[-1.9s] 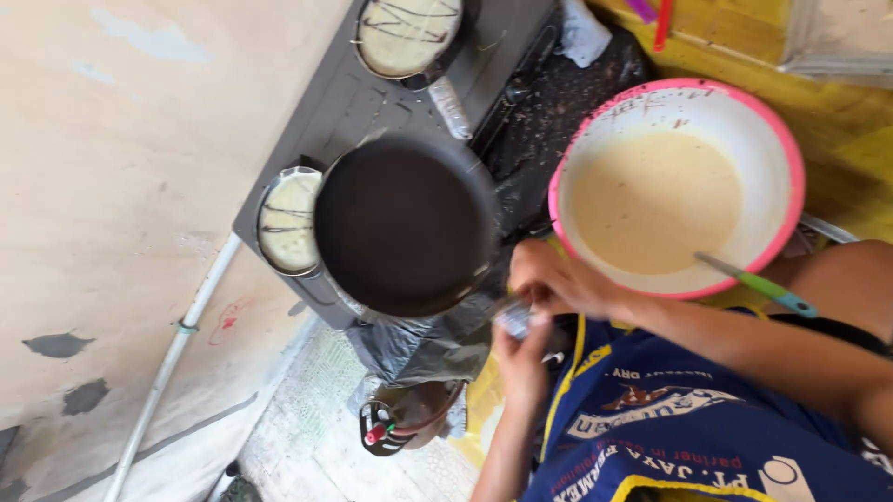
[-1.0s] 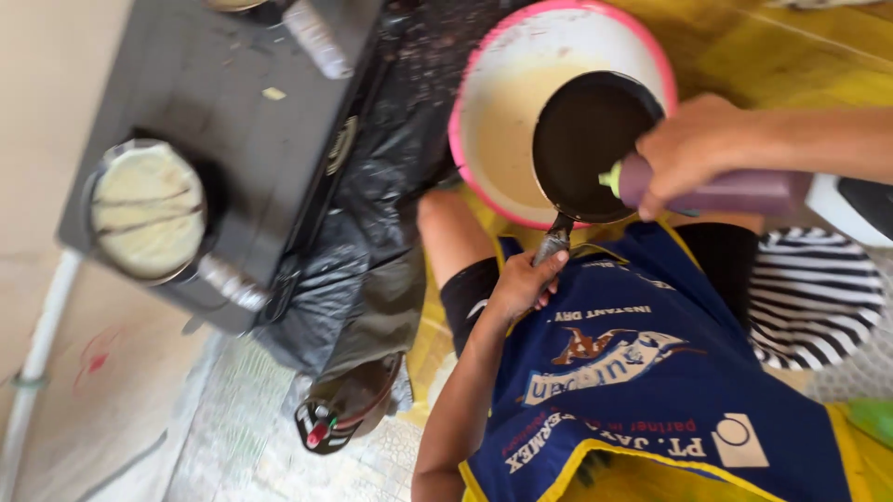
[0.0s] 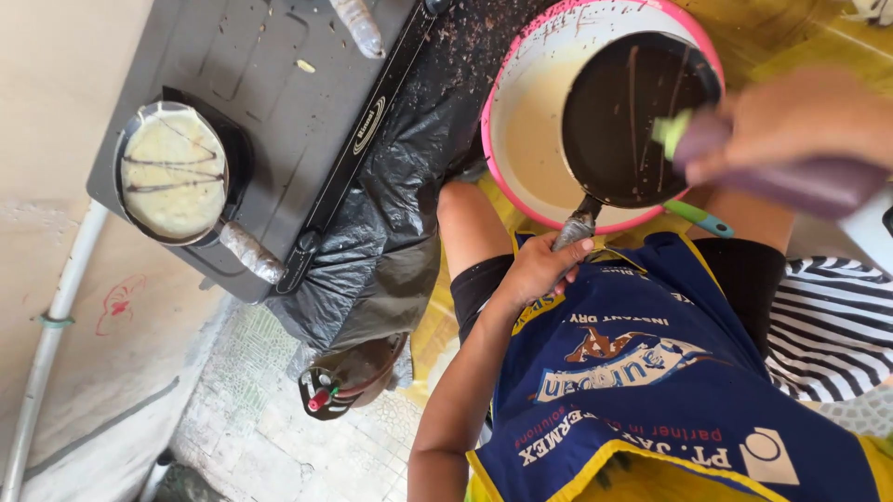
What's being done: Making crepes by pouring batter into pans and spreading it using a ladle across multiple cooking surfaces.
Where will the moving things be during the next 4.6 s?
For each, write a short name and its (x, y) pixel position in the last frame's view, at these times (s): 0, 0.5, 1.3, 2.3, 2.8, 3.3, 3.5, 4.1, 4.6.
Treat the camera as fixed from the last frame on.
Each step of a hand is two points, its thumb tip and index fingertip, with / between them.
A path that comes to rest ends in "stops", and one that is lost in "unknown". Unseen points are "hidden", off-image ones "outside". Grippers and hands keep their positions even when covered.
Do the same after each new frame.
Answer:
small black frying pan with wrapped handle: (639, 121) (601, 116) (464, 94) (532, 113) (554, 114) (540, 95) (537, 98) (621, 100) (649, 117)
purple squeeze bottle with green cap: (767, 165) (725, 95) (366, 118) stops
metal ladle with green handle: (694, 216) (694, 216) hidden (680, 130) (684, 118) (700, 51) (672, 52) (699, 82) (737, 78)
left hand: (588, 243)/(574, 265) (559, 239)/(553, 259) (486, 274)/(481, 280) (507, 218)/(496, 243) (518, 185)/(514, 214) (495, 189)/(510, 216) (515, 218)/(532, 233) (555, 167)/(560, 201) (576, 230)/(570, 249)
right hand: (703, 168)/(748, 122) (659, 96)/(710, 42) (604, 170)/(615, 157) (744, 139)/(751, 141) (793, 157)/(776, 111) (808, 85)/(788, 56) (790, 84)/(765, 55) (795, 141)/(797, 86) (812, 147)/(822, 95)

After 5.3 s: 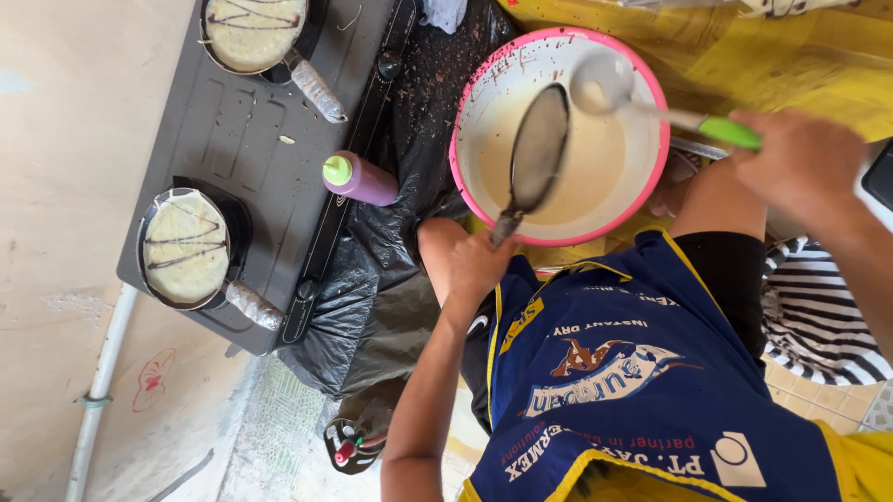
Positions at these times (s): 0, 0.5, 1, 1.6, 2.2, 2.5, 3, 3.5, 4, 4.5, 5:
small black frying pan with wrapped handle: (539, 149) (572, 138) (572, 141) (586, 131) (590, 121) (553, 154) (498, 196) (168, 217) (195, 255) stops
small black frying pan with wrapped handle: (184, 248) (184, 248) (184, 248) (184, 248) (184, 248) (184, 248) (184, 248) (59, 238) (477, 94) outside outside
metal ladle with green handle: (670, 116) (629, 196) (631, 199) (652, 219) stops
left hand: (515, 239)/(497, 252) (493, 249)/(478, 256) (505, 239)/(487, 256) (509, 240)/(492, 251) (513, 237)/(497, 243) (507, 250)/(499, 249) (437, 251)/(435, 252) (258, 270)/(282, 274) (218, 323)/(243, 303) (270, 371)/(319, 325) (449, 264)/(473, 249)
right hand: (745, 154)/(742, 121) (666, 213)/(665, 211) (657, 213)/(656, 217) (722, 190)/(733, 196) (721, 193)/(731, 198) (710, 174)/(709, 168) (237, 323)/(269, 313) (116, 297)/(123, 310) (595, 188)/(556, 200) outside (709, 5)/outside

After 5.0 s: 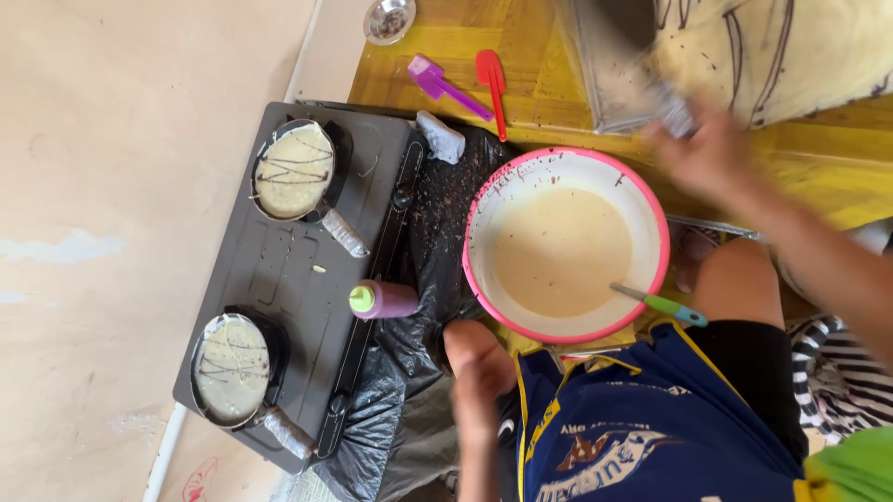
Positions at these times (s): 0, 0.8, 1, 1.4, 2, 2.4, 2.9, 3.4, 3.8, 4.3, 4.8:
small black frying pan with wrapped handle: (617, 28) (341, 425) (385, 373) (579, 275) (594, 262) (371, 318) (394, 304) (521, 269) (525, 256) (535, 240) (527, 245)
purple squeeze bottle with green cap: (384, 300) (405, 298) (430, 259) (659, 293) (725, 296) (479, 258) (436, 281) (396, 303) stops
metal ladle with green handle: (657, 303) (657, 303) (657, 303) (657, 303) (657, 303) (657, 303) (657, 303) (640, 261) (661, 256) (614, 245) (593, 225)
left hand: (466, 361)/(490, 344) (451, 501)/(450, 501) (475, 473)/(473, 476) (572, 389)/(565, 403) (581, 373)/(576, 389) (456, 435)/(452, 431) (472, 443)/(469, 433) (518, 366)/(518, 391) (507, 342)/(485, 352) (510, 316)/(519, 337) (533, 351)/(546, 360)
right hand: (661, 131)/(675, 113) (406, 332)/(405, 277) (424, 284)/(428, 255) (631, 321)/(636, 273) (675, 300)/(711, 270) (481, 285)/(481, 232) (511, 309)/(507, 285) (679, 291)/(681, 266) (744, 263)/(739, 241) (711, 253)/(690, 231) (702, 244)/(671, 217)

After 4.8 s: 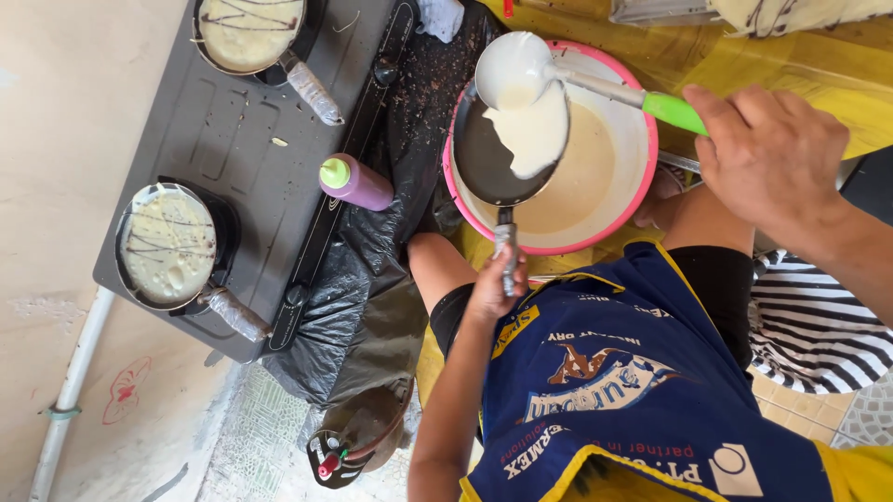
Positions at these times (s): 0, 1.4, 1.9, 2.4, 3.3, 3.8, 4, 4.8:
small black frying pan with wrapped handle: (509, 137) (626, 119) (647, 62) (557, 120) (590, 133) (601, 130) (601, 131) (473, 176)
metal ladle with green handle: (607, 89) (678, 77) (668, 133) (651, 166) (626, 215) stops
left hand: (507, 245)/(518, 255) (588, 261)/(587, 263) (591, 229)/(585, 238) (494, 223)/(485, 211) (508, 252)/(482, 259) (507, 254)/(494, 262) (509, 252)/(495, 263) (504, 264)/(495, 278)
right hand: (720, 122)/(697, 86) (786, 137)/(782, 85) (783, 184)/(778, 130) (705, 203)/(711, 184) (660, 210)/(661, 206) (708, 205)/(711, 211) (709, 206)/(713, 209) (554, 128)/(542, 117)

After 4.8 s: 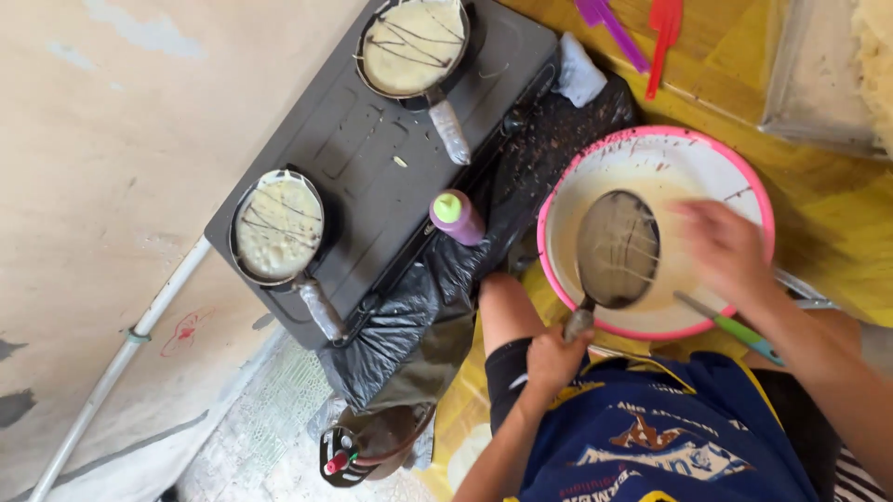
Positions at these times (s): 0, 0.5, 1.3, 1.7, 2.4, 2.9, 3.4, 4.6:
small black frying pan with wrapped handle: (618, 251) (540, 154) (426, 16) (465, 8) stops
small black frying pan with wrapped handle: (412, 45) (408, 26) (782, 138) outside (588, 73) (251, 296) (450, 218) (542, 174)
purple squeeze bottle with green cap: (458, 218) (458, 218) (458, 218) (458, 218) (458, 218) (458, 218) (590, 163) (723, 195)
cooked crepe with chocolate stripes: hidden (391, 16) (804, 126) (878, 90) outside hidden hidden hidden
left hand: (590, 333)/(574, 341) (550, 266)/(554, 292) (402, 118)/(443, 92) (511, 222)/(583, 235) (698, 306)/(663, 239) (445, 382)/(420, 364) (485, 353)/(479, 350) (548, 311)/(530, 286)
right hand: (692, 225)/(681, 210) (421, 83)/(422, 97) (877, 285)/(816, 255) outside (707, 271)/(670, 229) (475, 262)/(503, 229) (570, 179)/(600, 138) (698, 217)/(727, 164)

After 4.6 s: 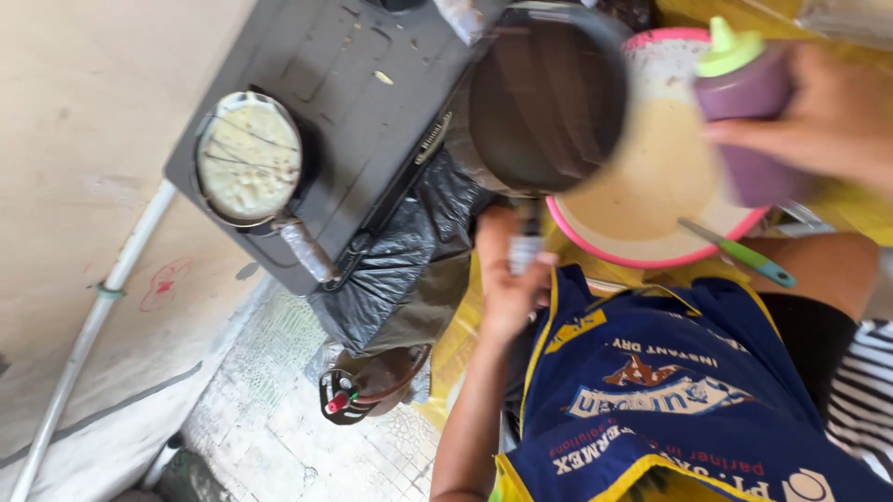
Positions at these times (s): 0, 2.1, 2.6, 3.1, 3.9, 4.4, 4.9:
small black frying pan with wrapped handle: (541, 100) outside outside outside (325, 68) (401, 31) (648, 127)
purple squeeze bottle with green cap: (751, 119) (503, 69) stops
metal ladle with green handle: (735, 251) (735, 251) (735, 251) (735, 251) (709, 225) (726, 195) (786, 188)
left hand: (547, 259)/(527, 233) outside outside (856, 111)/(862, 30) (371, 131)/(399, 142) (483, 191)/(484, 183) (571, 222)/(545, 238)

